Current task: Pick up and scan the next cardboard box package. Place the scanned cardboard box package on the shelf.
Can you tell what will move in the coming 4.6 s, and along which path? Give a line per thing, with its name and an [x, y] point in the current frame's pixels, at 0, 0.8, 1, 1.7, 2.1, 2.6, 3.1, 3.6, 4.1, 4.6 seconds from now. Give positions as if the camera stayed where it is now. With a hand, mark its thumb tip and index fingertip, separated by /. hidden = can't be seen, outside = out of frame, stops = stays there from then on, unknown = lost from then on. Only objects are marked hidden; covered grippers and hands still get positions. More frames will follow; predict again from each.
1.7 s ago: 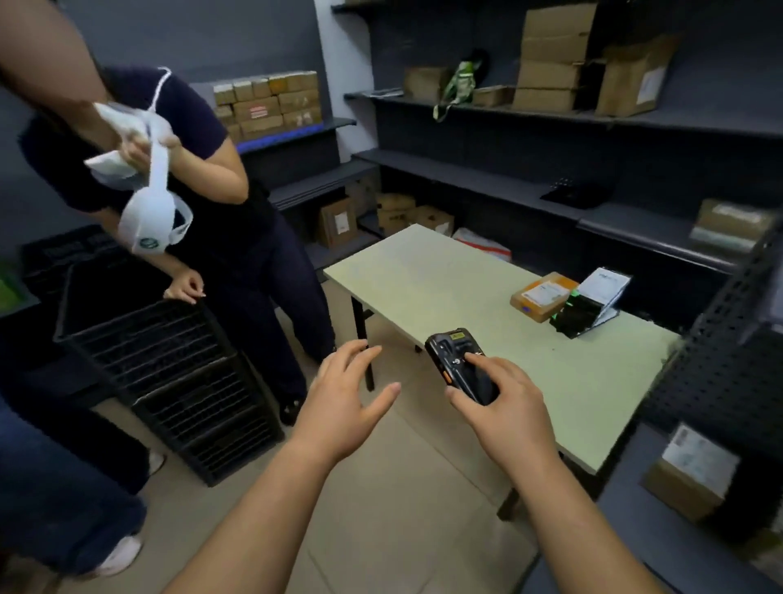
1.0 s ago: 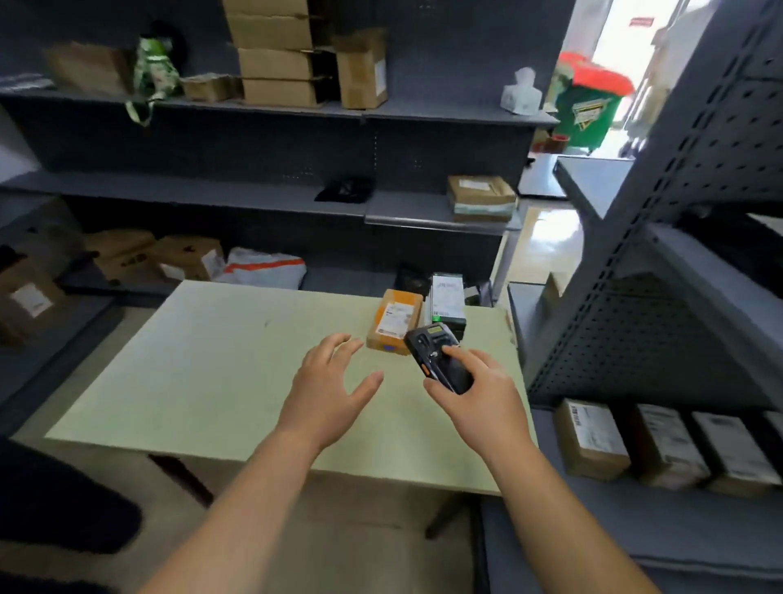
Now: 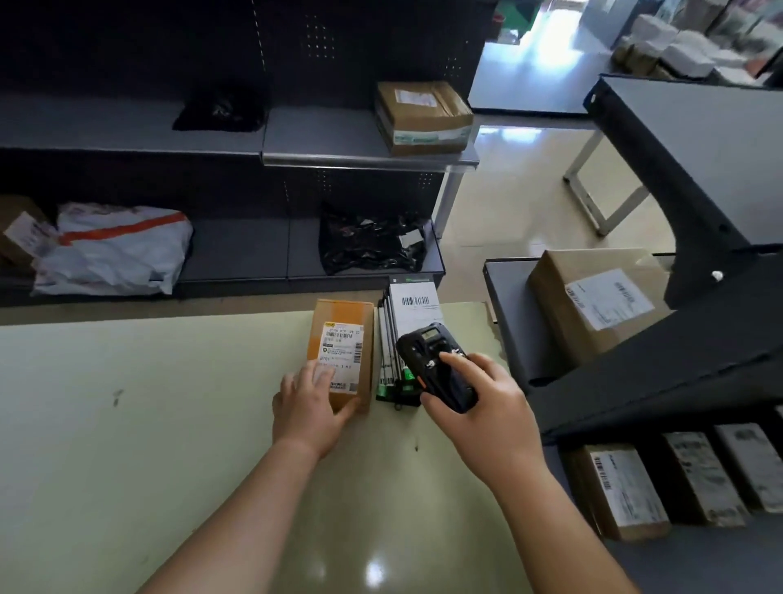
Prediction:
black handheld barcode scanner: [437, 365] [430, 334] [433, 266] [401, 103] [346, 206] [414, 224] [484, 287] [512, 310] [399, 303] [219, 221]
brown cardboard box with orange tape: [341, 352] [299, 275] [264, 157] outside [171, 13] [181, 27] [194, 59] [197, 68] [172, 75] [125, 52]
left hand: [357, 391]/[331, 363] [339, 348]/[295, 292] [312, 274]/[254, 184] [228, 166]/[117, 7] [242, 200]/[148, 73] [259, 212]/[166, 87] [277, 236]/[185, 118] [283, 250]/[194, 136] [253, 247]/[155, 135] [192, 220]/[83, 103]
right hand: [426, 397]/[442, 353] [413, 371]/[432, 317] [403, 314]/[435, 239] [332, 264]/[411, 7] [338, 350]/[384, 92] [426, 379]/[436, 111] [510, 442]/[481, 179] [534, 465]/[509, 200] [401, 447]/[407, 204] [194, 340]/[250, 140]

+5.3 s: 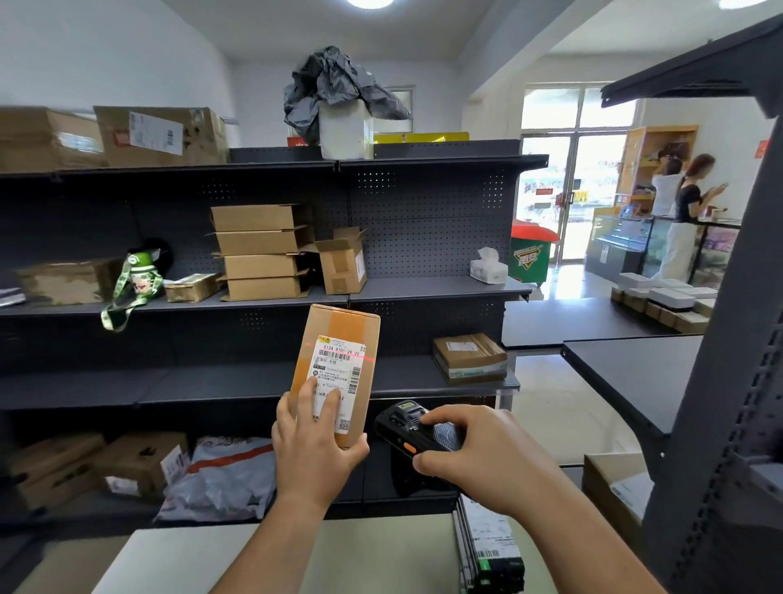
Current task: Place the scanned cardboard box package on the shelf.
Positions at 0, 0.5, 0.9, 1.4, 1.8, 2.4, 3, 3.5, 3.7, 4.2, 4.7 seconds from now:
black handheld barcode scanner: [414, 431] [440, 566] outside hidden hidden hidden hidden hidden outside outside outside
brown cardboard box with orange tape: [335, 372] [329, 433] outside hidden hidden hidden hidden outside outside outside outside
left hand: [361, 440]/[333, 398] [361, 529]/[326, 468] outside unknown
right hand: [415, 458]/[415, 416] outside/[443, 533] outside unknown

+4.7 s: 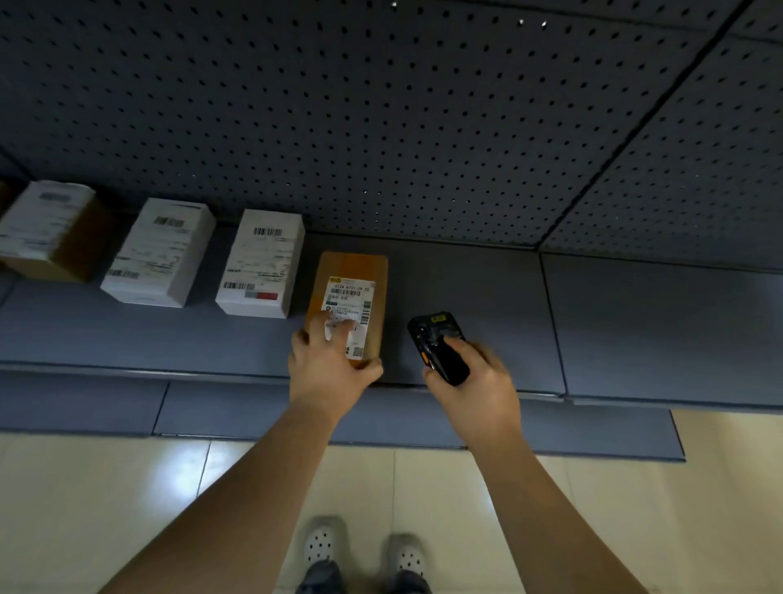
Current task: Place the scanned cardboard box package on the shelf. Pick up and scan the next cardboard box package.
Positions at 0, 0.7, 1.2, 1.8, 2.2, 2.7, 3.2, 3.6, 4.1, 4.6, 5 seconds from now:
black handheld barcode scanner: [439, 345] [453, 329] [364, 358] hidden hidden hidden hidden hidden outside outside outside
brown cardboard box with orange tape: [347, 307] [366, 274] [370, 268] stops
left hand: [379, 362]/[348, 322] [403, 319]/[369, 280] [223, 424]/[202, 337] unknown
right hand: [427, 370]/[445, 336] [444, 352]/[458, 321] [349, 411]/[367, 334] unknown

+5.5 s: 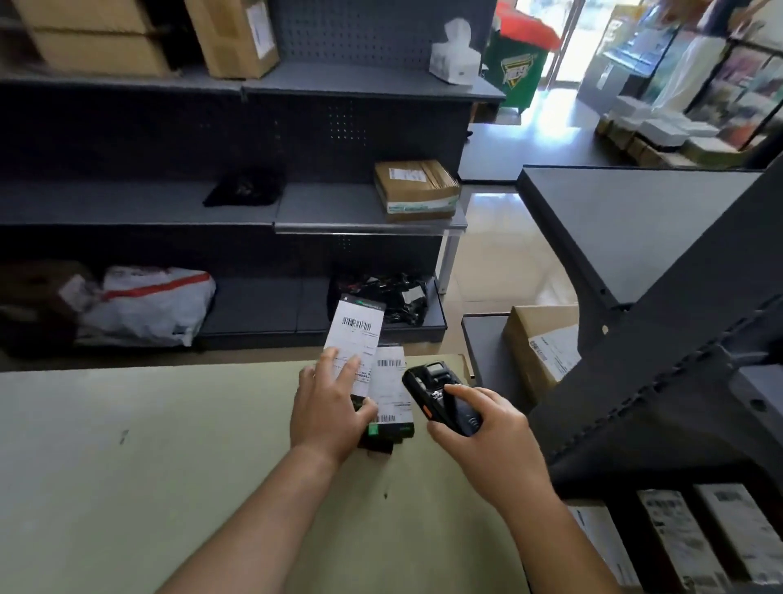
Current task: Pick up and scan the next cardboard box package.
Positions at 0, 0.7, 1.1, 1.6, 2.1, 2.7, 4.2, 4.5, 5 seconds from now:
black handheld barcode scanner: [440, 397] [234, 345] [178, 383] [156, 420] hidden hidden hidden outside outside
slim black-green box with white label: [351, 347] [153, 223] [131, 240] [94, 290] [363, 502] hidden outside outside outside
left hand: [372, 399]/[355, 357] [193, 337]/[155, 269] [170, 352]/[132, 286] [142, 406]/[102, 337] outside/[365, 574] unknown
right hand: [431, 424]/[444, 385] [215, 420]/[249, 314] [163, 459]/[203, 340] [140, 494]/[174, 372] unknown

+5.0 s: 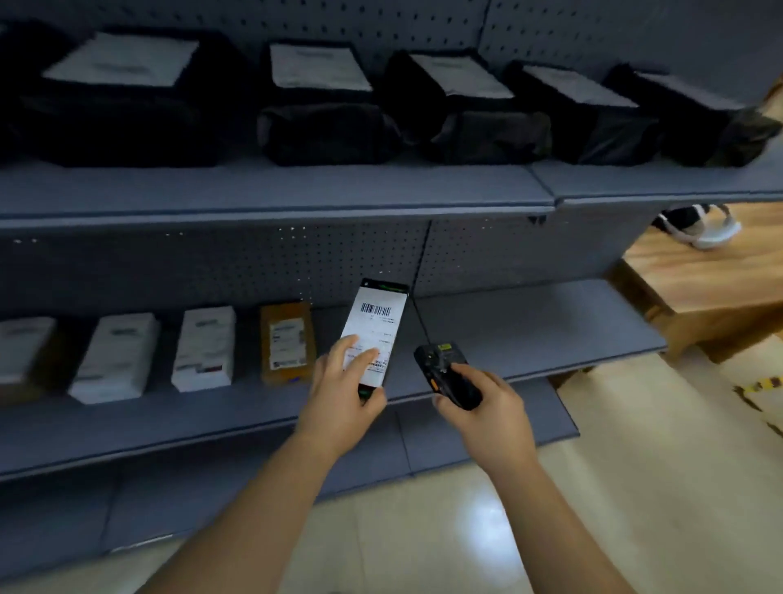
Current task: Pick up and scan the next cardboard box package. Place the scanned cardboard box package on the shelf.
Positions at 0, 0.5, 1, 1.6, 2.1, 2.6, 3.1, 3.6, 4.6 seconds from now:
black handheld barcode scanner: [448, 374] [427, 356] [433, 350] [429, 350] [279, 390] outside hidden hidden hidden
slim black-green box with white label: [372, 334] [362, 338] [367, 337] [374, 326] [364, 358] hidden hidden hidden hidden
left hand: [379, 386]/[373, 349] [377, 375]/[365, 354] [379, 368]/[364, 353] [382, 350]/[363, 340] [189, 445]/[151, 406] unknown
right hand: [437, 397]/[450, 366] [424, 373]/[428, 349] [432, 366]/[433, 345] [428, 366]/[428, 344] [278, 430]/[273, 379] outside unknown

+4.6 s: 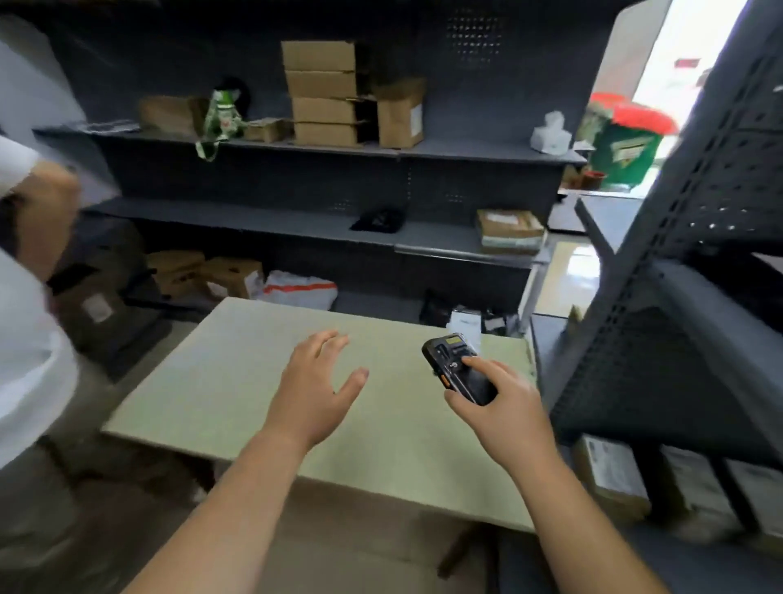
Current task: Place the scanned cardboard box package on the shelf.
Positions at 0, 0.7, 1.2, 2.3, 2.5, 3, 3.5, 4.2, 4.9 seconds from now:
black handheld barcode scanner: [459, 369] [514, 340] [520, 343] [403, 213] [394, 216] [410, 227] [469, 267] hidden hidden
slim black-green box with white label: [465, 329] [465, 329] [468, 329] [355, 190] [351, 196] [355, 204] [391, 213] hidden hidden
left hand: [361, 365]/[345, 332] [467, 335]/[459, 316] [488, 349]/[476, 329] [369, 229]/[359, 196] [362, 241]/[353, 207] [371, 248]/[359, 215] [397, 261]/[394, 217] unknown
right hand: [448, 393]/[462, 359] [505, 351]/[518, 337] [510, 351]/[524, 340] [392, 229]/[411, 202] [386, 234]/[401, 204] [408, 245]/[415, 212] [442, 291]/[472, 257] unknown

